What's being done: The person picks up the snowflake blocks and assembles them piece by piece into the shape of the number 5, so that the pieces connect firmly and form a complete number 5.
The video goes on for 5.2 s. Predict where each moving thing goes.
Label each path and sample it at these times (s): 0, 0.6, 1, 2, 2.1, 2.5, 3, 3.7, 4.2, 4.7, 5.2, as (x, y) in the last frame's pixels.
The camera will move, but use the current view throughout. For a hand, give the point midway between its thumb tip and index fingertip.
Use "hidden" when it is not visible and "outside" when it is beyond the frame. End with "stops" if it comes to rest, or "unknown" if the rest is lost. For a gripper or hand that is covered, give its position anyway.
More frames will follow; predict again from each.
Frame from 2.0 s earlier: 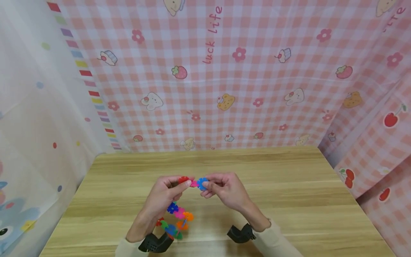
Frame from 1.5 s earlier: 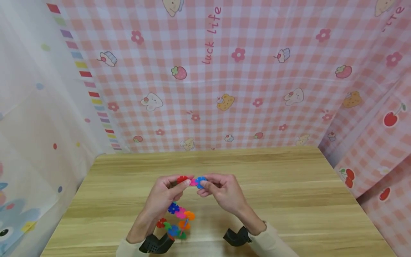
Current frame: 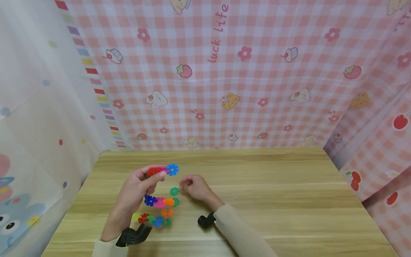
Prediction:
multicolored snowflake block chain: (151, 201) (144, 200) (143, 200) (152, 201) (155, 201) (170, 204) (177, 208) (177, 210) (177, 209) (179, 213) (179, 216)
light blue snowflake block: (172, 169) (164, 168) (163, 167) (171, 169) (174, 168) (189, 172) (195, 172) (197, 174) (196, 173) (199, 176) (196, 181)
green snowflake block: (174, 191) (174, 191) (176, 191) (188, 174) (194, 168) (206, 170) (208, 174) (210, 177) (210, 178) (211, 180) (207, 186)
left hand: (167, 168) (159, 167) (158, 166) (167, 167) (170, 167) (184, 172) (190, 172) (192, 171) (191, 171) (194, 174) (194, 179)
right hand: (181, 184) (175, 186) (177, 188) (186, 174) (190, 170) (201, 171) (205, 175) (206, 176) (206, 178) (205, 179) (204, 182)

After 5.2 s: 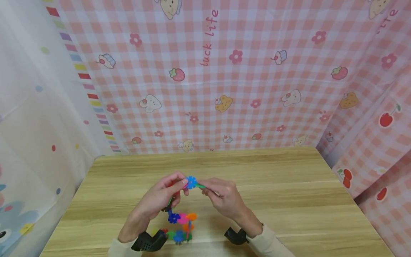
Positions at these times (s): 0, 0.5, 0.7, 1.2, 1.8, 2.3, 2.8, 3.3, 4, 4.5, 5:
multicolored snowflake block chain: (174, 218) (175, 220) (172, 216) (157, 208) (151, 207) (148, 206) (159, 209) (171, 208) (175, 208) stops
light blue snowflake block: (191, 183) (189, 181) (185, 179) (163, 168) (154, 166) (151, 165) (162, 173) (174, 173) (179, 172) stops
green snowflake block: (200, 186) (197, 185) (194, 181) (171, 168) (163, 166) (160, 164) (171, 174) (185, 175) (189, 175) stops
green snowflake block: (170, 205) (170, 205) (170, 205) (172, 204) (173, 204) (175, 203) (184, 186) (196, 176) (200, 177) stops
left hand: (188, 181) (185, 181) (182, 177) (161, 165) (153, 164) (151, 164) (168, 171) (182, 173) (187, 174) (188, 176) (190, 173)
right hand: (199, 183) (195, 182) (192, 179) (180, 192) (170, 202) (173, 202) (185, 181) (199, 173) stops

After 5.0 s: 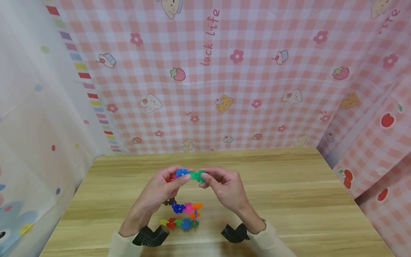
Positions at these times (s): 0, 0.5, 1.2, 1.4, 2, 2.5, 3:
multicolored snowflake block chain: (179, 208) (176, 202) (177, 189) (178, 186) (203, 182) (210, 202) (212, 206)
light blue snowflake block: (182, 173) (176, 166) (166, 154) (160, 151) (174, 174) (179, 210) (188, 232)
green snowflake block: (192, 175) (187, 167) (176, 151) (169, 148) (175, 166) (178, 201) (183, 226)
green snowflake block: (200, 176) (196, 166) (185, 149) (178, 144) (177, 158) (176, 194) (178, 217)
left hand: (191, 173) (185, 164) (173, 156) (166, 154) (175, 165) (185, 195) (188, 215)
right hand: (200, 173) (204, 179) (195, 203) (199, 195) (221, 168) (217, 178) (213, 181)

